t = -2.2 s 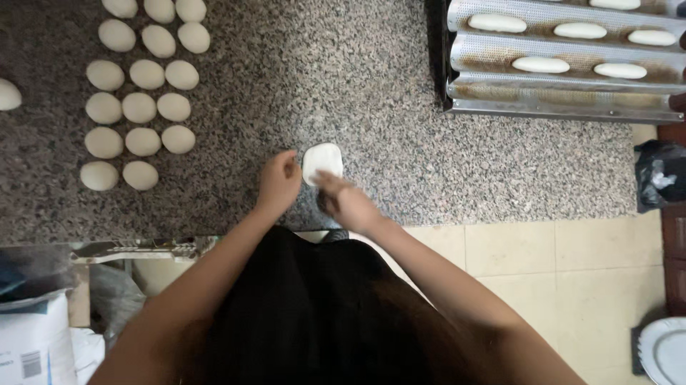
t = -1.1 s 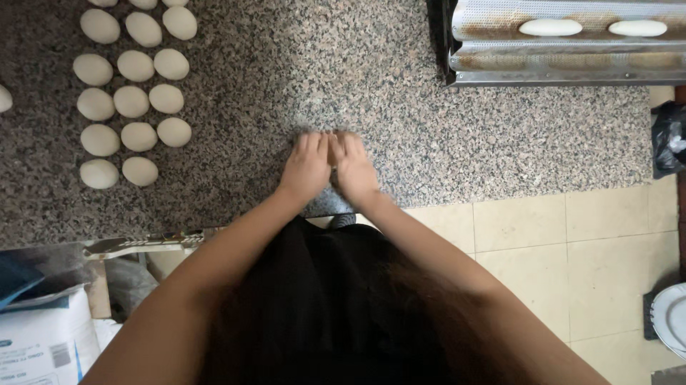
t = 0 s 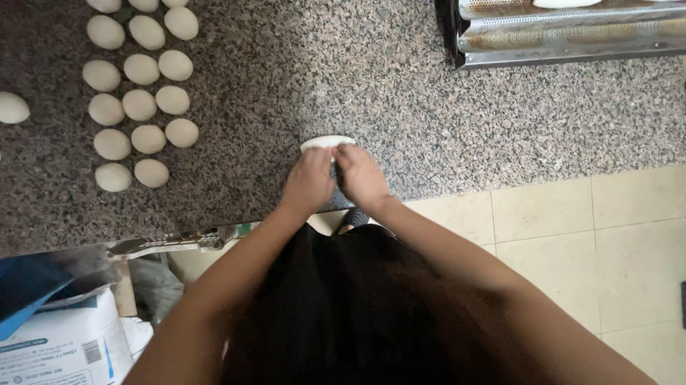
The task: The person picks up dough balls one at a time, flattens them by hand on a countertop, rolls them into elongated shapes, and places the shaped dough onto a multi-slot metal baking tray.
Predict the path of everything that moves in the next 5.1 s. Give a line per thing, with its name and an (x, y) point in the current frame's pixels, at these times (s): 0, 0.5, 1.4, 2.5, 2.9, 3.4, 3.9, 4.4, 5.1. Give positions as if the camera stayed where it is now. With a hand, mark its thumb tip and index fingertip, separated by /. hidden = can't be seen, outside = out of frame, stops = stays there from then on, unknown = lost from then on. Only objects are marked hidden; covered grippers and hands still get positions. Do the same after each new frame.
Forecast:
white dough piece: (328, 145) (327, 163) (337, 163) (310, 160) (309, 145) (313, 123) (337, 174) (359, 151) (500, 84)
left hand: (328, 173)/(328, 148) (329, 196)/(330, 170) (334, 185)/(333, 172) (320, 165)/(303, 128) (317, 152)/(309, 119) (322, 115)/(303, 69) (318, 185)/(320, 160) (337, 164)/(345, 147) (500, 82)/(507, 60)
right hand: (344, 168)/(336, 149) (342, 196)/(333, 170) (349, 184)/(342, 169) (305, 187)/(313, 137) (308, 158)/(313, 122) (306, 106)/(319, 70) (359, 183)/(358, 158) (376, 159)/(374, 140) (526, 96)/(524, 67)

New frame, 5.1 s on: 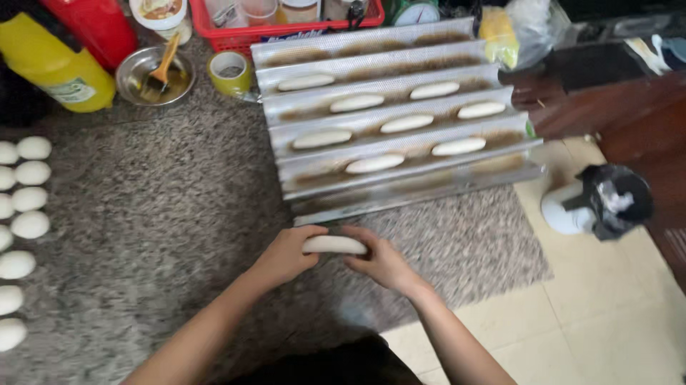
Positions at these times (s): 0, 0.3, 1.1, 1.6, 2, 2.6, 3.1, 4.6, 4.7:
white dough piece: (334, 245) (395, 167) (391, 74) (382, 75) (382, 75) hidden hidden hidden hidden
left hand: (317, 254)/(325, 230) (383, 172)/(382, 152) (379, 80)/(379, 66) (343, 96)/(344, 89) (268, 211)/(263, 206) (52, 320)/(53, 306) outside (28, 318)/(68, 303) (11, 314)/(45, 295)
right hand: (349, 258)/(344, 230) (419, 171)/(411, 157) (414, 70)/(410, 63) (417, 83)/(415, 79) (309, 194)/(306, 190) (129, 316)/(120, 312) (16, 357)/(15, 348) (44, 307)/(60, 303) (51, 307)/(76, 282)

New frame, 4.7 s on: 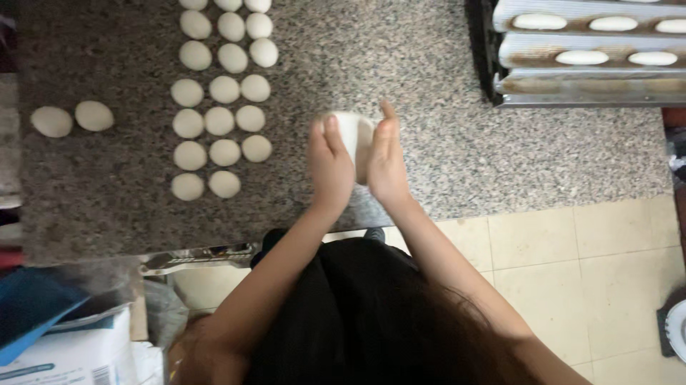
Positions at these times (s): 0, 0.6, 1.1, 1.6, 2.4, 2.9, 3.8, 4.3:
white dough piece: (352, 141) (480, 175) (455, 189) (420, 178) (416, 168) (415, 167) (417, 176) (424, 173)
left hand: (333, 119)/(333, 114) (423, 139)/(416, 164) (379, 168)/(392, 180) (373, 186)/(370, 179) (389, 187)/(393, 167) (389, 183)/(393, 165) (387, 205)/(392, 182) (389, 201)/(397, 176)
right hand: (386, 121)/(379, 108) (473, 128)/(452, 153) (430, 170)/(420, 167) (413, 216)/(391, 207) (399, 192)/(396, 167) (399, 194)/(400, 165) (397, 205)/(397, 182) (401, 204)/(400, 179)

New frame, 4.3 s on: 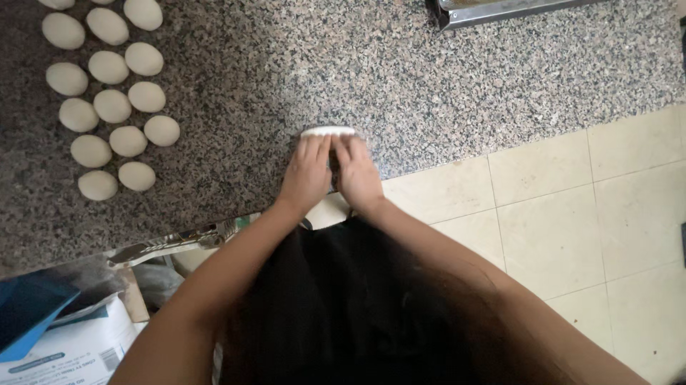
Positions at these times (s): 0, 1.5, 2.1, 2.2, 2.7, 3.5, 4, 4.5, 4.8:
white dough piece: (328, 134) (336, 174) (330, 115) (324, 130) (325, 109) (358, 153) (405, 159) (533, 109) (637, 58)
left hand: (325, 165)/(328, 135) (345, 199)/(328, 157) (346, 149)/(330, 107) (345, 170)/(323, 130) (338, 147)/(321, 109) (318, 188)/(329, 156) (337, 162)/(341, 147) (438, 129)/(443, 110) (497, 93)/(508, 66)
right hand: (343, 166)/(336, 137) (333, 191)/(330, 159) (329, 160)/(330, 117) (327, 172)/(326, 130) (317, 144)/(326, 107) (361, 191)/(361, 157) (390, 159)/(391, 145) (473, 129)/(470, 108) (539, 103)/(535, 79)

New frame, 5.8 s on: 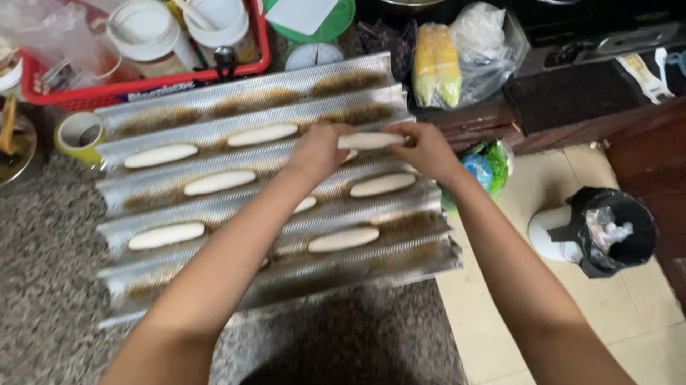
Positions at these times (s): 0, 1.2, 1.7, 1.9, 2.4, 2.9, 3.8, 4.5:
white dough piece: (371, 140) (239, 181) hidden hidden hidden hidden hidden hidden
left hand: (346, 153)/(354, 132) outside outside outside outside outside outside outside
right hand: (393, 150)/(386, 133) outside outside outside outside outside outside outside

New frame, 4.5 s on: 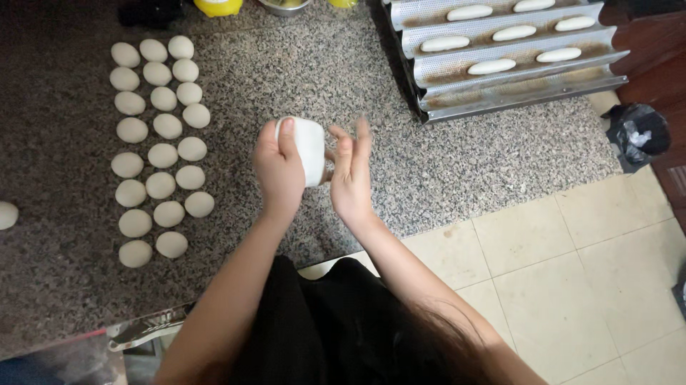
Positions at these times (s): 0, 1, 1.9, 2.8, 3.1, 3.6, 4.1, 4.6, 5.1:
white dough piece: (303, 151) (303, 189) (303, 190) (299, 181) (292, 179) (308, 179) (293, 175) (292, 173) (299, 185)
left hand: (292, 124)/(297, 130) (245, 176)/(282, 186) (295, 178)/(288, 165) (304, 194)/(294, 177) (304, 198)/(296, 184) (322, 200)/(315, 179) (315, 196)/(297, 176) (305, 195)/(292, 180) (313, 212)/(301, 188)
right hand: (345, 141)/(349, 124) (299, 170)/(295, 177) (314, 184)/(295, 161) (316, 189)/(301, 172) (315, 189)/(298, 177) (327, 193)/(314, 179) (323, 186)/(306, 170) (320, 181)/(302, 173) (324, 203)/(305, 188)

